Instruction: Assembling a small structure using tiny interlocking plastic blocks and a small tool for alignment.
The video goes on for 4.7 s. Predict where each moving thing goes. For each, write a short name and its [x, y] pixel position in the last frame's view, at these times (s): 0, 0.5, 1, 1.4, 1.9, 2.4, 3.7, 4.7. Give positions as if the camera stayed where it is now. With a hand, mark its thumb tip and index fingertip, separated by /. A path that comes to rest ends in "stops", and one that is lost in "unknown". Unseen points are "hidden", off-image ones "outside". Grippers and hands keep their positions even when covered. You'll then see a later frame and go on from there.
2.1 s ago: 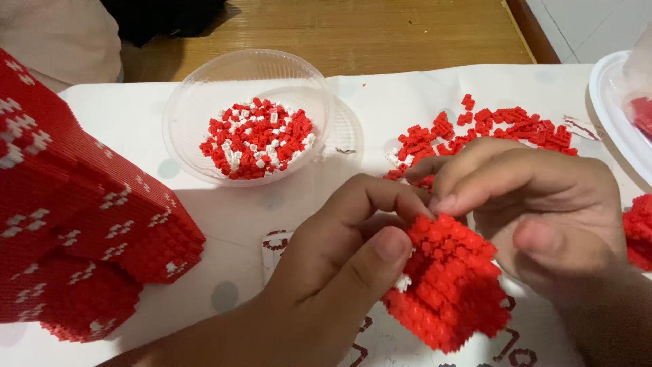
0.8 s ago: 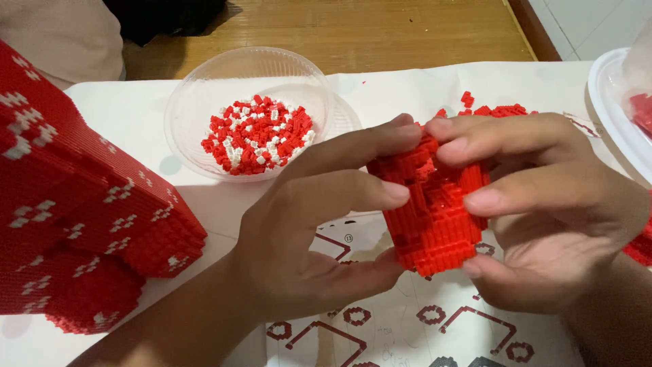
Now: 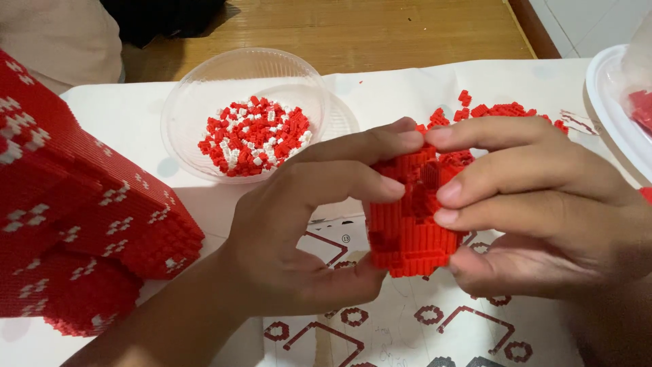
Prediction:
small hollow red block assembly with white accents: [418, 207] [384, 190] [335, 227] [346, 219] [348, 211] [344, 196] [349, 199] [335, 210]
left hand: [391, 249]/[388, 192] [403, 229]/[394, 151] [336, 207]/[356, 202] [333, 175]/[346, 182] [338, 159]/[333, 190] [317, 149]/[344, 169] [318, 158]/[346, 175] [295, 174]/[344, 201]
right hand: [446, 250]/[450, 209] [441, 242]/[435, 145] [434, 247]/[414, 147] [435, 236]/[401, 139] [473, 140]/[476, 150] [463, 167]/[453, 161] [444, 186]/[455, 183] [474, 142]/[462, 123]

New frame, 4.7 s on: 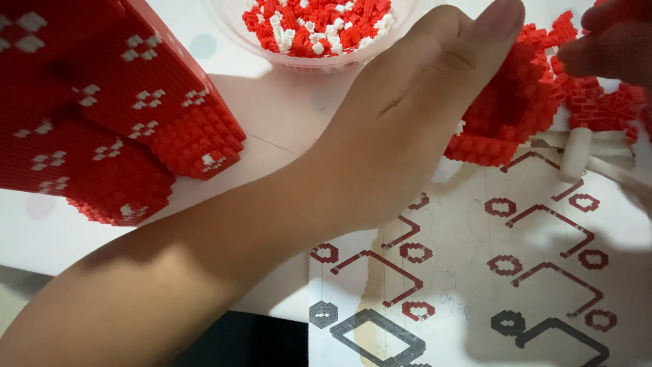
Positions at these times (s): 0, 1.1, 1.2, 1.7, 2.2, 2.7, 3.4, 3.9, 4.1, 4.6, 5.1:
small hollow red block assembly with white accents: [501, 107] [505, 101] [509, 102] [498, 102] [488, 103] [512, 100] [521, 100] [519, 128] [515, 139] [523, 139] [524, 141]
tiny red brick: hidden hidden hidden hidden hidden hidden [605, 63] [571, 120] [558, 116] [554, 122] [556, 125]
left hand: [497, 7]/[488, 104] outside/[451, 97] outside/[444, 102] outside/[500, 74] outside/[484, 64] outside/[503, 91] [508, 9]/[465, 97] [490, 73]/[501, 113] [501, 87]/[518, 119] [506, 98]/[521, 112] [510, 102]/[528, 112]
right hand: [583, 78]/[576, 50] [618, 44]/[605, 33] [607, 56]/[597, 50] [576, 57]/[556, 60] [503, 105]/[501, 93] [586, 21]/[561, 7] [582, 101]/[608, 37] [548, 123]/[593, 88] [529, 118]/[574, 87] [523, 114]/[570, 91] [522, 120]/[573, 103]

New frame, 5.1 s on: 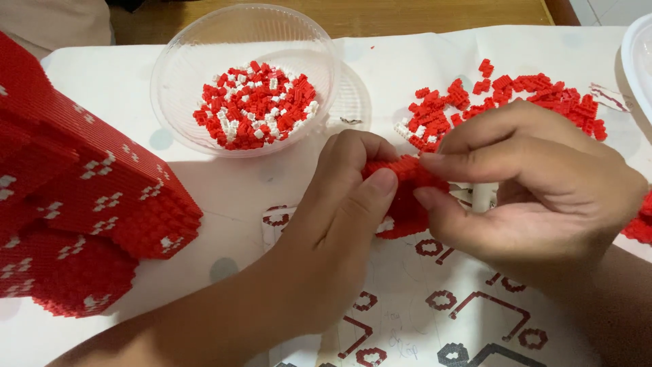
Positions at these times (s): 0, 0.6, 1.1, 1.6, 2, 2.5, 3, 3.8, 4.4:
small hollow red block assembly with white accents: [406, 196] [403, 192] [402, 211] [404, 198] [415, 194] [416, 203] [407, 202] [406, 213] [422, 264]
left hand: [380, 173]/[405, 174] [391, 198]/[395, 178] [381, 194]/[402, 192] [393, 205]/[398, 183] [399, 225]/[409, 167] [426, 243]/[415, 174] [429, 233]/[407, 167] [438, 241]/[411, 181] [453, 300]/[426, 234]
right hand: [409, 177]/[435, 164] [415, 182]/[433, 184] [409, 189]/[428, 188] [414, 189]/[431, 174] [438, 219]/[442, 165] [436, 216]/[445, 179] [438, 215]/[439, 178] [427, 231]/[435, 192] [430, 307]/[460, 245]

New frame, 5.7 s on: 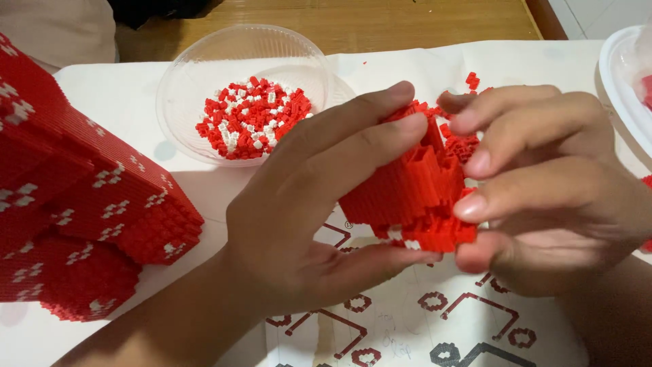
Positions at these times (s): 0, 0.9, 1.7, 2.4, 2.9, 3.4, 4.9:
small hollow red block assembly with white accents: [413, 186] [414, 183] [415, 177] [411, 193] [409, 188] [407, 198] [396, 168]
left hand: [426, 252]/[404, 121] [423, 221]/[394, 107] [419, 222]/[395, 99] [387, 241]/[414, 132] [383, 218]/[408, 137] [399, 223]/[405, 154] [363, 194]/[401, 129]
right hand: [469, 254]/[475, 204] [468, 234]/[464, 195] [485, 249]/[478, 171] [438, 218]/[430, 139] [447, 193]/[429, 151] [439, 212]/[423, 158] [454, 278]/[486, 105]

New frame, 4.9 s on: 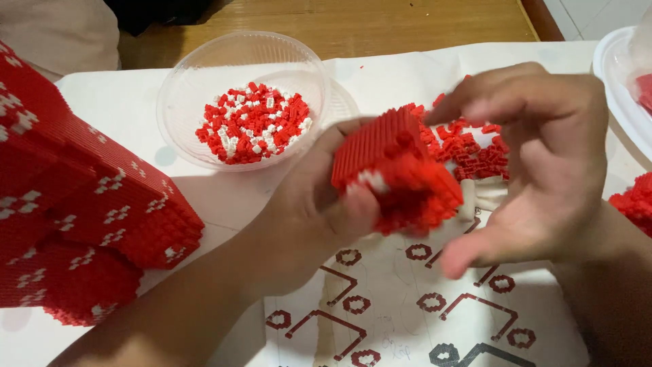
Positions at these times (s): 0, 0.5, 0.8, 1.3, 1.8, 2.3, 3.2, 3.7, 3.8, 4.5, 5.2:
small hollow red block assembly with white accents: [395, 171] [411, 194] [419, 206] [416, 189] [384, 215] [389, 230] [384, 236] [382, 229] [382, 231] [411, 167] [422, 176]
left hand: [363, 198]/[399, 133] [433, 242]/[391, 174] [459, 266]/[402, 176] [402, 155]/[440, 155] [372, 144]/[411, 214] [376, 148]/[398, 244] [380, 172]/[404, 242] [380, 157]/[412, 234] [379, 162]/[413, 223] [411, 210]/[406, 131] [419, 240]/[391, 114]
right hand: [454, 279]/[482, 108] [518, 135]/[443, 190] [563, 147]/[470, 203] [626, 111]/[469, 146] [427, 235]/[399, 137] [412, 268]/[392, 178] [406, 252]/[377, 199] [399, 240]/[374, 184] [399, 243]/[374, 190] [452, 225]/[450, 104] [456, 251]/[477, 108]

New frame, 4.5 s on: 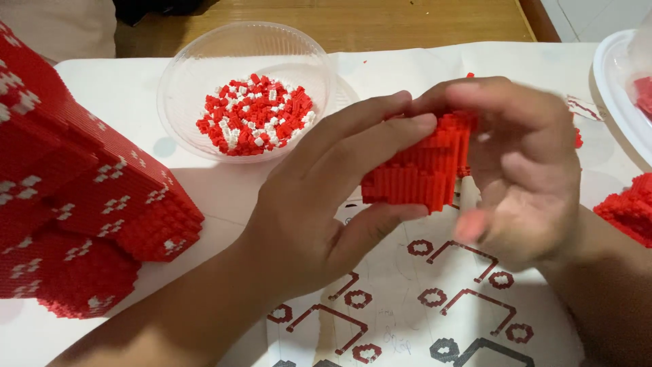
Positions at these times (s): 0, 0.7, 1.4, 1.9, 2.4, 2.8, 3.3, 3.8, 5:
small hollow red block assembly with white accents: [420, 163] [431, 173] [425, 149] [380, 140] [449, 244] [454, 272] [452, 268] [458, 275] [424, 209]
left hand: [419, 207]/[417, 126] [427, 237]/[402, 109] [418, 210]/[418, 140] [399, 166]/[424, 159] [444, 307]/[433, 122] [424, 356]/[458, 210] [406, 351]/[450, 209] [407, 353]/[457, 220] [421, 205]/[388, 214]
right hand: [459, 222]/[459, 100] [462, 248]/[487, 105] [461, 219]/[495, 75] [454, 55]/[366, 103] [506, 211]/[426, 168] [542, 195]/[434, 178] [565, 179]/[429, 182] [590, 194]/[440, 189] [459, 98]/[375, 160]

